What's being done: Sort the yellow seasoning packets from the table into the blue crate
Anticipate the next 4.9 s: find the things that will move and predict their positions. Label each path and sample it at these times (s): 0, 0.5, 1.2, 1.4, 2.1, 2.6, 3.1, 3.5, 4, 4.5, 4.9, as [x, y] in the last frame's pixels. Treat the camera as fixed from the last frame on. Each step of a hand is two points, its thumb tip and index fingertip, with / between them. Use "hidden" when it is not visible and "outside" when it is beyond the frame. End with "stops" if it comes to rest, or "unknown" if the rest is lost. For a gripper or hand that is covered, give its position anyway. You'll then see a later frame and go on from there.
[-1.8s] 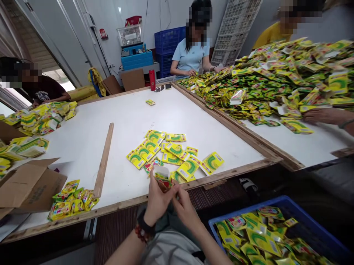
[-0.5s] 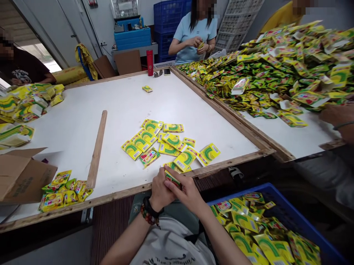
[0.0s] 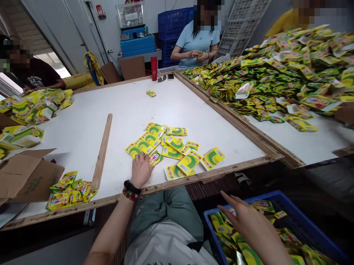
yellow seasoning packet: [155, 158] [154, 167] [171, 180] [173, 179] [231, 210] hidden hidden hidden hidden hidden hidden
yellow seasoning packet: [133, 151] [133, 151] [133, 151] [133, 151] [135, 151] [153, 171] [174, 181] [178, 184] [177, 181] [178, 181] [179, 178]
left hand: [153, 165]/[151, 157] [145, 172]/[148, 157] [178, 183]/[168, 172] [178, 185]/[170, 171] [152, 164]/[145, 151] [147, 164]/[149, 163] [180, 184]/[167, 172] [183, 187]/[176, 175] [182, 184]/[173, 175] [178, 186]/[168, 174] [179, 185]/[173, 172]
right hand: [218, 204]/[214, 193] [153, 167]/[149, 159] [170, 179]/[164, 172] [168, 178]/[164, 170] [224, 201]/[217, 190] [156, 182]/[154, 160] [176, 180]/[168, 175] [173, 183]/[168, 174] [169, 184]/[167, 167] [171, 185]/[168, 166] [175, 187]/[166, 173]

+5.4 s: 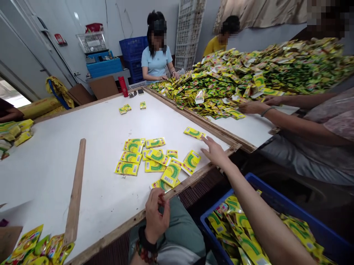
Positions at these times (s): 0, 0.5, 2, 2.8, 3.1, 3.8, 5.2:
yellow seasoning packet: [194, 133] [165, 177] [158, 200] [163, 210] hidden hidden hidden
yellow seasoning packet: [127, 169] [127, 169] [127, 169] [127, 169] [127, 171] [146, 194] [156, 202]
left hand: [166, 200]/[167, 195] [169, 197]/[152, 184] [170, 202]/[157, 187] [176, 214]/[167, 193] [121, 171]/[116, 173] [157, 195]/[139, 183] [165, 203]/[160, 194]
right hand: [204, 150]/[204, 139] [168, 172]/[167, 170] [156, 198]/[150, 184] [170, 209]/[156, 195] [221, 189]/[221, 181] [155, 204]/[147, 188] [154, 202]/[146, 198]

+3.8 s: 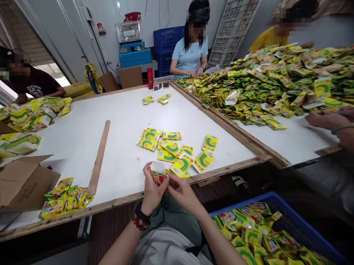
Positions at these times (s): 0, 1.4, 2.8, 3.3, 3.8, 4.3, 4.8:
yellow seasoning packet: [158, 174] [165, 183] hidden hidden hidden hidden hidden
yellow seasoning packet: [204, 160] [204, 160] [180, 180] [172, 183] [173, 185] hidden hidden
yellow seasoning packet: [210, 143] [210, 143] [210, 143] [210, 143] [210, 143] [200, 158] [187, 180]
left hand: [168, 177]/[153, 164] [173, 187]/[170, 178] [185, 185]/[167, 165] [181, 189]/[168, 173] [179, 187]/[173, 173] [176, 182]/[178, 178] [190, 188]/[178, 166]
right hand: [165, 183]/[160, 170] [165, 181]/[158, 177] [188, 164]/[180, 157] [168, 184]/[164, 175] [165, 185]/[160, 172] [205, 174]/[205, 160] [197, 175]/[191, 167]

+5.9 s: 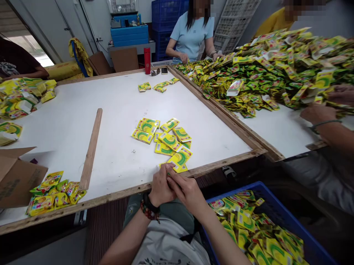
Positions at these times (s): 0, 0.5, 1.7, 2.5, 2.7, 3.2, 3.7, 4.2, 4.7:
yellow seasoning packet: [180, 158] [180, 160] [169, 178] hidden hidden hidden hidden hidden hidden
yellow seasoning packet: [173, 168] [173, 168] [173, 168] [177, 168] [173, 169] [171, 167] [162, 175] [166, 177] [164, 170]
left hand: [180, 183]/[175, 167] [173, 172]/[175, 169] [176, 182]/[169, 167] [173, 175]/[171, 166] [163, 169]/[161, 161] [167, 174]/[161, 157] [167, 173]/[151, 161] [172, 178]/[166, 167] [167, 176]/[165, 171]
right hand: [173, 181]/[166, 168] [197, 156]/[184, 149] [169, 175]/[163, 165] [212, 182]/[211, 177] [174, 161]/[180, 155] [168, 168]/[164, 162] [168, 167]/[161, 172] [162, 177]/[158, 166] [160, 178]/[153, 165]

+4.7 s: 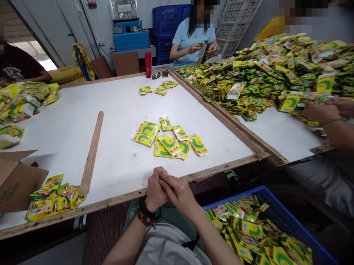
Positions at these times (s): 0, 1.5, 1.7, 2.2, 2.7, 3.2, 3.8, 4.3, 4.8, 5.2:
yellow seasoning packet: [198, 145] [171, 182] [170, 184] [165, 184] [164, 180] hidden hidden hidden hidden hidden
yellow seasoning packet: [168, 144] [168, 144] [168, 144] [168, 144] [168, 144] [168, 144] [171, 179] [166, 180] [166, 178] hidden
left hand: [168, 179]/[166, 175] [175, 186]/[166, 170] [172, 186]/[165, 171] [171, 185]/[164, 172] [170, 184]/[167, 179] [167, 179]/[171, 177] [175, 184]/[163, 166] [176, 186]/[170, 172] [171, 185]/[170, 176] [171, 181]/[169, 173]
right hand: [160, 182]/[154, 168] [171, 178]/[165, 172] [170, 178]/[164, 170] [162, 186]/[157, 174] [162, 187]/[155, 173] [191, 163]/[179, 150] [173, 177]/[167, 166] [166, 182]/[161, 171] [162, 185]/[155, 171] [214, 190]/[208, 185]

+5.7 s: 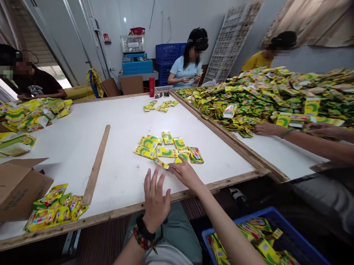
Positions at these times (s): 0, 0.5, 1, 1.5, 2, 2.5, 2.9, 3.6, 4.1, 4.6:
yellow seasoning packet: [162, 164] [174, 190] [169, 190] hidden hidden hidden hidden hidden hidden hidden
yellow seasoning packet: [195, 155] [195, 155] [195, 155] [195, 155] [197, 158] [170, 180] [171, 183] [166, 184] [166, 185] [163, 183]
yellow seasoning packet: [183, 158] [183, 158] [183, 158] [183, 158] [178, 159] [169, 166] stops
left hand: [166, 187]/[166, 174] [176, 197]/[168, 185] [174, 195]/[168, 184] [174, 191]/[175, 189] [177, 180]/[171, 169] [165, 172]/[163, 169] [168, 174]/[165, 172] [169, 176]/[152, 166] [168, 177]/[160, 168] [159, 178]/[163, 169]
right hand: [171, 168]/[165, 168] [171, 189]/[166, 180] [167, 189]/[161, 180] [212, 187]/[212, 180] [191, 166]/[204, 151] [183, 189]/[181, 182] [179, 187]/[176, 181] [178, 195]/[175, 178] [174, 197]/[181, 179] [170, 205]/[172, 191]

